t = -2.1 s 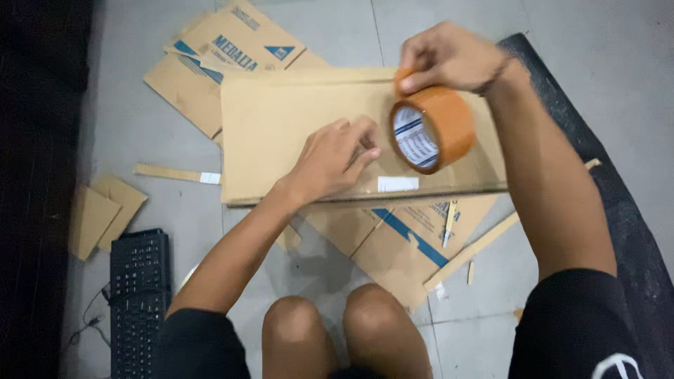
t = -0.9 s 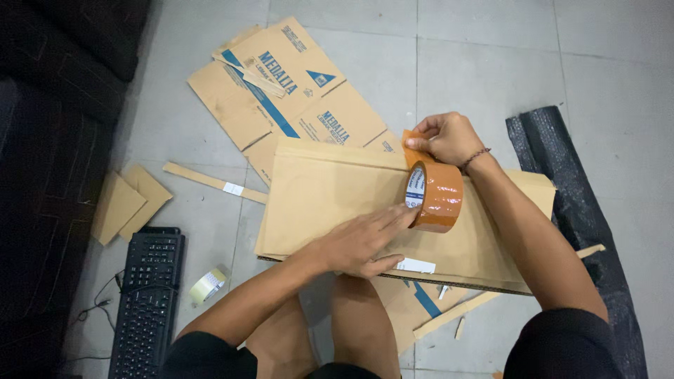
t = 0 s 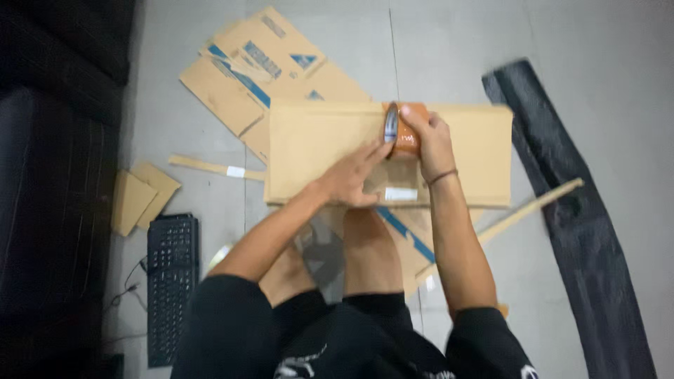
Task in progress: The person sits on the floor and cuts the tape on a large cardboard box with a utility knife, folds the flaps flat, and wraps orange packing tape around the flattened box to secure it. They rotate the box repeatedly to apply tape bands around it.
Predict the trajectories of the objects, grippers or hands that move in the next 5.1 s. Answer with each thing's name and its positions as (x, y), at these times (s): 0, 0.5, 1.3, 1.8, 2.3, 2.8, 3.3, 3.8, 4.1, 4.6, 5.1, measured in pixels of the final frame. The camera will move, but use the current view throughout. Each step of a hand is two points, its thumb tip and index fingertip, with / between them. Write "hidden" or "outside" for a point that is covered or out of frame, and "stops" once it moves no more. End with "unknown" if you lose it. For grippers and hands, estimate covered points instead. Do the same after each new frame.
orange packing tape roll: (405, 130) (397, 168) (386, 241) (381, 232) (383, 231) (378, 242) (380, 243) (381, 222) stops
cream utility knife: (439, 227) (439, 227) (439, 227) (439, 227) (439, 227) (439, 227) (439, 227) (439, 227) (439, 227) (434, 233) (472, 255)
left hand: (376, 192)/(385, 140) (381, 211)/(369, 131) (377, 215)/(369, 135) (381, 221)/(385, 160) (385, 231)/(382, 223) (378, 236)/(379, 234) (381, 222)/(386, 215) (379, 196)/(390, 198) (374, 194)/(387, 198) (367, 195)/(386, 199) (369, 201)/(374, 198)
right hand: (406, 108)/(413, 114) (403, 144)/(392, 153) (392, 235)/(383, 229) (383, 227)/(376, 224) (394, 229)/(379, 224) (373, 236)/(383, 217) (370, 206)/(379, 182) (461, 211)/(467, 206) (426, 233)/(438, 227) (423, 234)/(441, 227) (451, 244)/(458, 242)

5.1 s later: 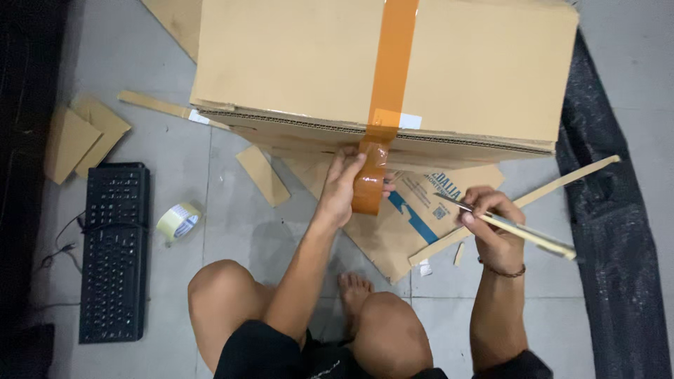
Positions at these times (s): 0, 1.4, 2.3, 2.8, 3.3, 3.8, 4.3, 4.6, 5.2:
large cardboard box: (383, 72) (383, 72) (391, 73) (407, 94) (407, 94) (407, 94) (407, 94) (407, 94) (421, 97)
orange packing tape roll: (370, 186) (388, 181) (177, 74) (183, 185) (283, 231) (278, 201) (287, 199) (279, 199) (273, 224)
cream utility knife: (511, 226) (462, 228) (468, 196) stops
left hand: (361, 154)/(367, 153) (390, 173)/(396, 169) (228, 68)/(184, 54) (225, 202)/(184, 184) (295, 238)/(262, 142) (298, 218)/(296, 179) (307, 232)/(283, 181) (232, 200)/(250, 157) (244, 77)/(247, 46)
right hand: (464, 219)/(474, 216) (464, 197)/(450, 196) (533, 131)/(561, 69) (556, 78)/(583, 30) (257, 22)/(269, 26) (255, 41)/(269, 39) (242, 36)/outside (261, 198)/(296, 173) (268, 210)/(257, 213)

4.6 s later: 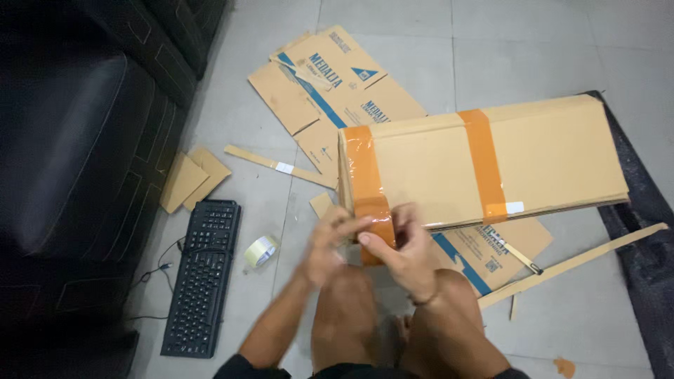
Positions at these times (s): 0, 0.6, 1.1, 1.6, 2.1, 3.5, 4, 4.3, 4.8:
orange packing tape roll: (376, 237) (376, 254) (374, 281) (373, 284) (368, 292) (368, 261) (363, 257) (356, 256) (350, 255)
cream utility knife: (516, 253) (516, 253) (516, 253) (516, 253) (516, 253) (516, 253) (516, 253) (516, 253) (494, 269)
left hand: (342, 234)/(354, 205) (347, 149)/(350, 128) (348, 162)/(349, 137) (368, 159)/(360, 119) (402, 259)/(404, 210) (369, 237)/(371, 228) (365, 233)/(366, 216) (354, 222)/(364, 223) (347, 222)/(356, 224)
right hand: (366, 234)/(391, 218) (375, 243)/(362, 245) (391, 277)/(365, 280) (378, 270)/(362, 289) (376, 270)/(363, 276) (359, 228)/(366, 191) (356, 221)/(359, 197) (452, 251)/(452, 249) (497, 265)/(505, 258)

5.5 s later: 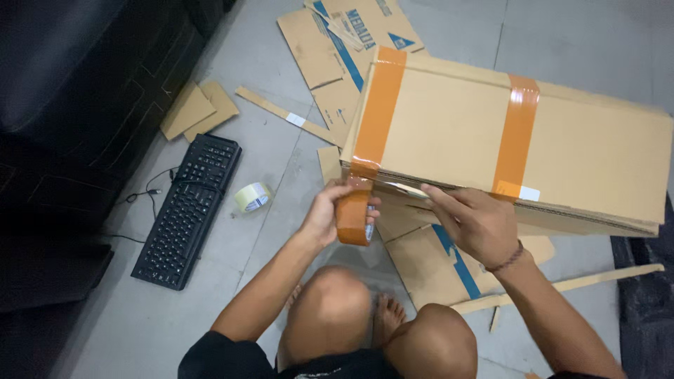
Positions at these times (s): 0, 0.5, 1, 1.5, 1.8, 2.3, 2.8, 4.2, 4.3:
large cardboard box: (511, 142) (511, 142) (511, 148) (478, 149) (435, 141) (450, 147) stops
orange packing tape roll: (355, 218) (356, 224) (309, 163) (285, 144) (278, 155) (545, 277) (518, 287) (552, 271) (552, 273)
cream utility knife: (413, 191) (419, 194) (515, 283) (556, 312) stops
left hand: (347, 184)/(366, 184) (347, 192)/(366, 191) (369, 185)/(315, 151) (334, 166)/(286, 139) (307, 155)/(272, 143) (535, 310)/(552, 262) (545, 320)/(569, 297) (489, 279)/(545, 211) (490, 270)/(545, 191)
right hand: (436, 208)/(428, 190) (430, 208)/(426, 194) (526, 284)/(521, 284) (635, 226)/(613, 195) (578, 258)/(574, 228) (552, 275)/(572, 269) (589, 138)/(585, 144) (539, 281)/(551, 268) (542, 280)/(542, 262)

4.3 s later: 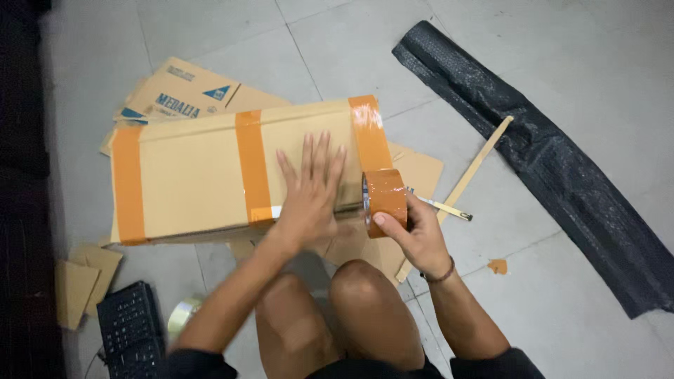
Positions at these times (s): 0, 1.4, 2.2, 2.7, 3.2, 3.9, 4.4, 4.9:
orange packing tape roll: (384, 203) (380, 244) (380, 252) (376, 263) (367, 264) (369, 263) (355, 278) (291, 284)
cream utility knife: (443, 207) (443, 207) (443, 207) (443, 207) (441, 219) (398, 230) (435, 223) (428, 239)
left hand: (363, 225)/(343, 148) (387, 246)/(366, 232) (377, 238)/(375, 236) (377, 238)/(380, 230) (357, 237)/(371, 240) (341, 242)/(365, 235) (364, 258)/(366, 253) (274, 271)/(270, 258)
right hand: (379, 215)/(376, 199) (380, 243)/(373, 243) (371, 227)/(379, 191) (366, 230)/(373, 196) (429, 214)/(434, 201) (410, 233)/(411, 222) (440, 228)/(442, 227) (391, 250)/(410, 230)

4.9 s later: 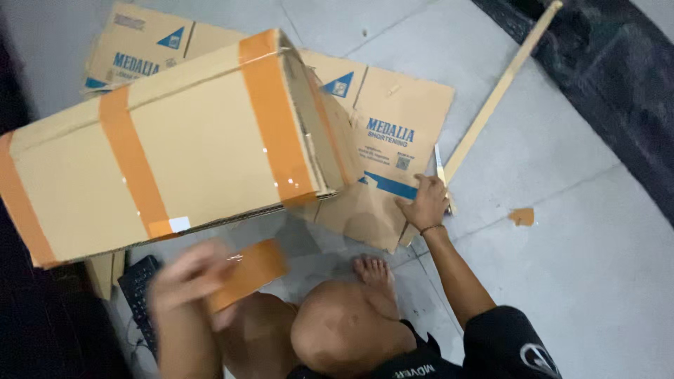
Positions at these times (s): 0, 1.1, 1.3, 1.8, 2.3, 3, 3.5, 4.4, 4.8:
large cardboard box: (158, 158) (193, 203) (194, 214) (191, 215) (194, 220) (196, 214) (193, 218) (189, 199) (162, 168)
orange packing tape roll: (244, 274) (192, 83) (189, 88) (190, 85) (191, 91) (193, 80) (192, 83) (193, 81) (166, 43)
cream utility knife: (442, 179) (374, 306) (365, 308) (361, 300) (365, 301) (365, 302) (368, 287) (381, 310) (399, 240)
left hand: (216, 266)/(218, 245) (202, 72)/(192, 70) (206, 86)/(195, 81) (208, 89)/(203, 81) (207, 98)/(203, 91) (201, 99)/(203, 78) (209, 79)/(201, 77) (181, 82)/(183, 76) (165, 42)/(177, 56)
right hand: (396, 197)/(418, 172) (376, 315)/(373, 278) (368, 330)/(363, 298) (360, 321)/(362, 288) (366, 330)/(366, 294) (363, 322)/(363, 286) (369, 304)/(372, 271) (378, 313)/(387, 275) (379, 240)/(388, 237)

